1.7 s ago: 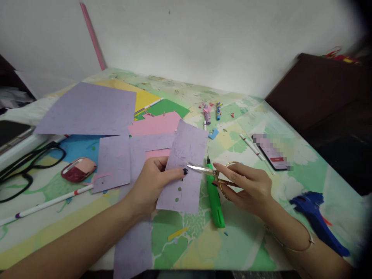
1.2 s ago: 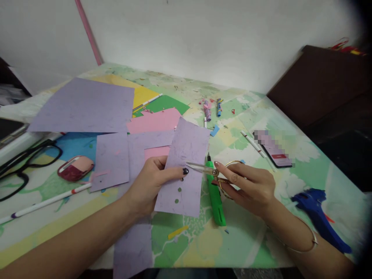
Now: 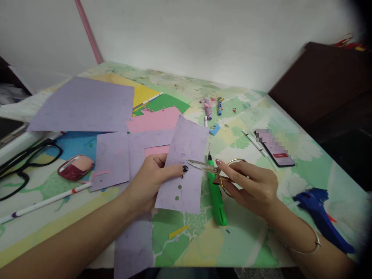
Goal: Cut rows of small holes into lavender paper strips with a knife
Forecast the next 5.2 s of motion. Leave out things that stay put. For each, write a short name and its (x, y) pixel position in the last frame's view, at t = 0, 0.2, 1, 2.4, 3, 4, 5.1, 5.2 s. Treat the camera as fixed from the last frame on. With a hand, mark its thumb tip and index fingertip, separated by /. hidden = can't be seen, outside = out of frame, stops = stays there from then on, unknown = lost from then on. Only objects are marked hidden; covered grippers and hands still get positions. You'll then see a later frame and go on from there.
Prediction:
lavender paper strip with a row of holes: (184, 164) (184, 165) (184, 163) (194, 185) (192, 187) (199, 180) (198, 177) (197, 174)
gold-handled scissors: (217, 171) (217, 172) (229, 162) (224, 151) stops
green utility knife: (216, 193) (216, 193) (216, 193) (260, 169) (256, 149) (242, 155) (238, 150) (240, 150)
left hand: (191, 171)/(188, 168) (191, 171)/(188, 168) (191, 170)/(187, 166) (170, 175)/(195, 160) (179, 196)/(189, 166) (207, 225)/(214, 207) (211, 234)/(217, 221) (210, 230)/(213, 219)
right hand: (222, 174)/(217, 165) (221, 174)/(216, 166) (226, 168)/(224, 154) (241, 157)/(237, 156) (249, 147)/(249, 147) (226, 162)/(230, 158) (227, 164)/(229, 158) (227, 164)/(231, 162)

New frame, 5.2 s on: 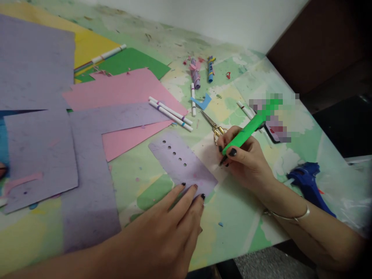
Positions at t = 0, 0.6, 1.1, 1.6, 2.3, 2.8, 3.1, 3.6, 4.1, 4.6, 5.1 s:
green utility knife: (251, 129) (250, 145) (259, 142) (251, 160) (269, 168) (274, 174) (273, 173) (273, 174) (277, 182) (271, 178) (268, 170)
left hand: (200, 233)/(204, 216) (194, 230)/(203, 207) (192, 230)/(203, 208) (190, 229)/(204, 206) (193, 225)/(203, 205) (192, 223)/(203, 206) (191, 221)/(202, 206) (189, 219)/(201, 204) (190, 214)/(201, 202) (164, 150)/(170, 141) (158, 150)/(163, 149)
right hand: (224, 151)/(228, 145) (201, 173)/(206, 163) (204, 168)/(212, 161) (203, 170)/(200, 164) (205, 171)/(194, 170) (208, 171)/(194, 170) (207, 172)/(194, 171) (206, 173)/(195, 171) (205, 173)/(194, 172) (207, 172)/(195, 172) (209, 173)/(196, 173)

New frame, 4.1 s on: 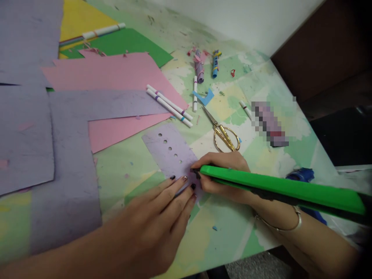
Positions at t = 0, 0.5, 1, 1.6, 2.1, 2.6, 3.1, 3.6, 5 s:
lavender paper strip with a row of holes: (176, 160) (178, 165) (176, 167) (175, 167) (174, 171) (172, 174) (171, 175) (171, 174) (172, 189)
green utility knife: (281, 188) (273, 183) (271, 175) (273, 175) (275, 184) (278, 182) (278, 176) (285, 182) (279, 179)
left hand: (184, 219)/(196, 205) (160, 144)/(167, 136) (153, 144)/(158, 144) (154, 143)/(159, 143) (149, 158)/(161, 144) (162, 155)/(153, 157) (161, 154)/(152, 157) (160, 155)/(151, 158) (168, 172)/(153, 180)

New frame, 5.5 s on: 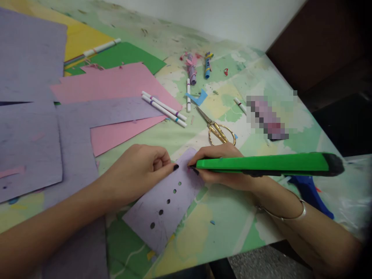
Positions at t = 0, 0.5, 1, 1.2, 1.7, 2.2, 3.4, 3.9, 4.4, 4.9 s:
lavender paper strip with a row of holes: (170, 198) (170, 198) (170, 199) (174, 199) (179, 198) (179, 197) (179, 197) (179, 197) (179, 198) (194, 197)
green utility knife: (267, 165) (268, 163) (273, 150) (272, 157) (255, 148) (257, 153) (259, 158) (263, 161) (265, 163) (260, 159)
left hand: (176, 164)/(166, 175) (174, 167)/(164, 176) (173, 166)/(163, 177) (168, 170)/(159, 183) (176, 168)/(166, 178) (174, 169)/(166, 177) (173, 168)/(167, 178) (173, 169)/(167, 177) (173, 168)/(166, 177) (174, 159)/(170, 154)
right hand: (200, 169)/(189, 169) (201, 169)/(191, 168) (202, 165)/(193, 161) (202, 164)/(194, 157) (198, 168)/(192, 166) (198, 168)/(190, 167) stops

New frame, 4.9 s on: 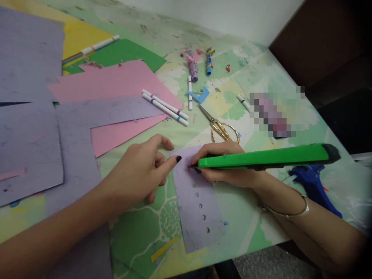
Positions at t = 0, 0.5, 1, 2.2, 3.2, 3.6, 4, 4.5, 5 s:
lavender paper strip with a row of holes: (198, 198) (198, 198) (202, 198) (201, 197) (201, 197) (203, 197) (208, 190) stops
left hand: (177, 159)/(172, 154) (181, 168)/(175, 156) (181, 157)/(176, 157) (184, 162)/(168, 169) (184, 162)/(169, 170) (183, 162)/(167, 171) (185, 162)/(171, 168) (181, 161)/(174, 161) (182, 159)/(175, 160)

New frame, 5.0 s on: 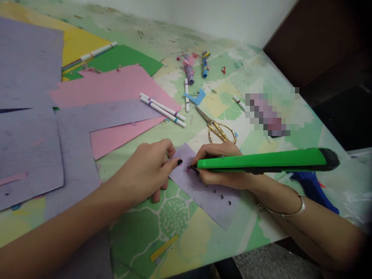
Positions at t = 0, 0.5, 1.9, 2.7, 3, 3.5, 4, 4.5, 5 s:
lavender paper strip with a row of holes: (206, 190) (205, 183) (204, 183) (204, 182) (204, 182) (204, 183) (204, 183) (197, 176) (197, 177)
left hand: (180, 160)/(173, 161) (180, 164)/(164, 172) (181, 164)/(165, 171) (180, 165)/(166, 172) (180, 164)/(166, 171) (181, 165)/(165, 172) (181, 164)/(165, 172) (179, 168)/(163, 181) (179, 159)/(167, 168)

